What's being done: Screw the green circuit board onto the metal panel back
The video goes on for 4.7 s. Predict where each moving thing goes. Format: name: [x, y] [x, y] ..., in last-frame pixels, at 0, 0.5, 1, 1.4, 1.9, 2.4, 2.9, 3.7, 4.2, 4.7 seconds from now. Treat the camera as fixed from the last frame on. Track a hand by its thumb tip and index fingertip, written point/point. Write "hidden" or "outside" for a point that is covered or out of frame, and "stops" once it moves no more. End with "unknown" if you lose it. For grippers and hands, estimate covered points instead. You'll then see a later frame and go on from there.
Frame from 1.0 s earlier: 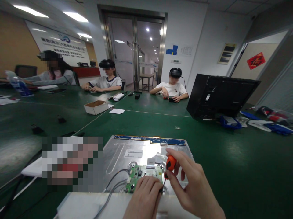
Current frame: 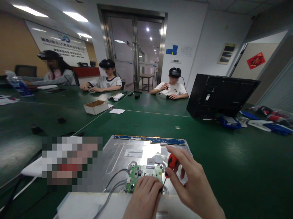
right hand: [171, 170]/[166, 150] [170, 171]/[164, 151] [168, 174]/[164, 154] [170, 172]/[164, 155] [169, 172]/[163, 156] [169, 173]/[164, 158] [169, 173]/[163, 157] [169, 175]/[166, 157] [169, 177]/[165, 158] [167, 176]/[164, 157]

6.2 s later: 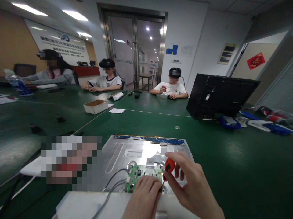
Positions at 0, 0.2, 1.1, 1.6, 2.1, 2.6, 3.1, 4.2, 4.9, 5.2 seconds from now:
right hand: [168, 173]/[163, 158] [166, 174]/[163, 158] [168, 174]/[162, 156] [170, 174]/[160, 161] [170, 172]/[168, 159] [167, 173]/[168, 160] [170, 172]/[160, 159] [169, 172]/[169, 159] [170, 171]/[170, 158] [169, 172]/[164, 157]

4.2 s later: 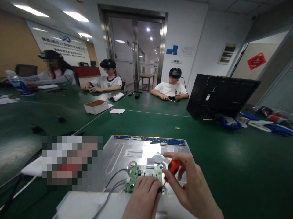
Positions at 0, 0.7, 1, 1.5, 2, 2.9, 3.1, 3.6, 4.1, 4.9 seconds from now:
orange and black screwdriver: [172, 170] [172, 168] [166, 166] [166, 168] [172, 167] [166, 169] [170, 168] [165, 170] [170, 172] [171, 169]
right hand: [169, 172]/[169, 159] [170, 171]/[170, 158] [170, 172]/[164, 157] [171, 171]/[162, 160] [169, 171]/[169, 155] [171, 173]/[161, 162] [170, 172]/[167, 160] [171, 175]/[161, 165] [171, 176]/[165, 165] [172, 176]/[168, 158]

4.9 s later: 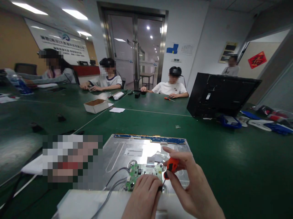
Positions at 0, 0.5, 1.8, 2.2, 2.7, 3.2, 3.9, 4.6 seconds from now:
orange and black screwdriver: [171, 168] [177, 170] [169, 169] [170, 167] [170, 166] [170, 166] [174, 165] [181, 181]
left hand: [156, 192]/[165, 189] [156, 192]/[165, 189] [158, 191]/[165, 187] [157, 188]/[163, 190] [157, 189]/[162, 190] [157, 190]/[162, 191] [160, 193]/[164, 187] [89, 202]/[98, 179]
right hand: [172, 174]/[168, 156] [169, 173]/[173, 163] [168, 174]/[165, 161] [169, 169]/[164, 156] [170, 170]/[164, 153] [169, 170]/[164, 153] [173, 168]/[171, 151] [181, 183]/[173, 175]

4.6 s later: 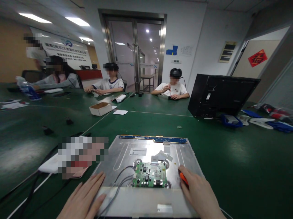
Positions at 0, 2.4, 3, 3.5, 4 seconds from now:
orange and black screwdriver: [184, 178] [274, 170] [269, 165] [240, 147] [247, 151]
metal display panel with green circuit board: [149, 168] [237, 156] [238, 154] [243, 153] [242, 151]
left hand: [99, 198]/[105, 177] [227, 190]/[215, 165] [229, 187]/[216, 162] [237, 182]/[223, 159] [240, 182]/[225, 159]
right hand: [184, 179]/[176, 172] [263, 166]/[262, 168] [264, 165]/[260, 166] [232, 146]/[237, 150] [237, 152]/[238, 149]

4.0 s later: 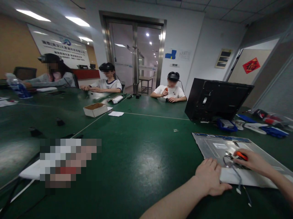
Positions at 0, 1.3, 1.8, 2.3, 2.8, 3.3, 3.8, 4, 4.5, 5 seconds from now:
orange and black screwdriver: [242, 156] [208, 157] [192, 167] [169, 181] [136, 203] [144, 211] [170, 183] [178, 162] [179, 164] [175, 160]
metal display panel with green circuit board: [238, 157] [238, 155] [222, 160] [204, 165] [182, 172] [159, 173] [149, 171] stops
left hand: [235, 189]/[221, 165] [220, 192]/[196, 158] [161, 190]/[155, 166] [149, 198]/[146, 175] [155, 166]/[156, 157] [138, 164]/[141, 153] [135, 160]/[137, 159] [143, 164]/[145, 163] [140, 159]/[141, 161] [133, 173]/[134, 173]
right hand: [232, 158]/[233, 155] [205, 156]/[209, 163] unknown

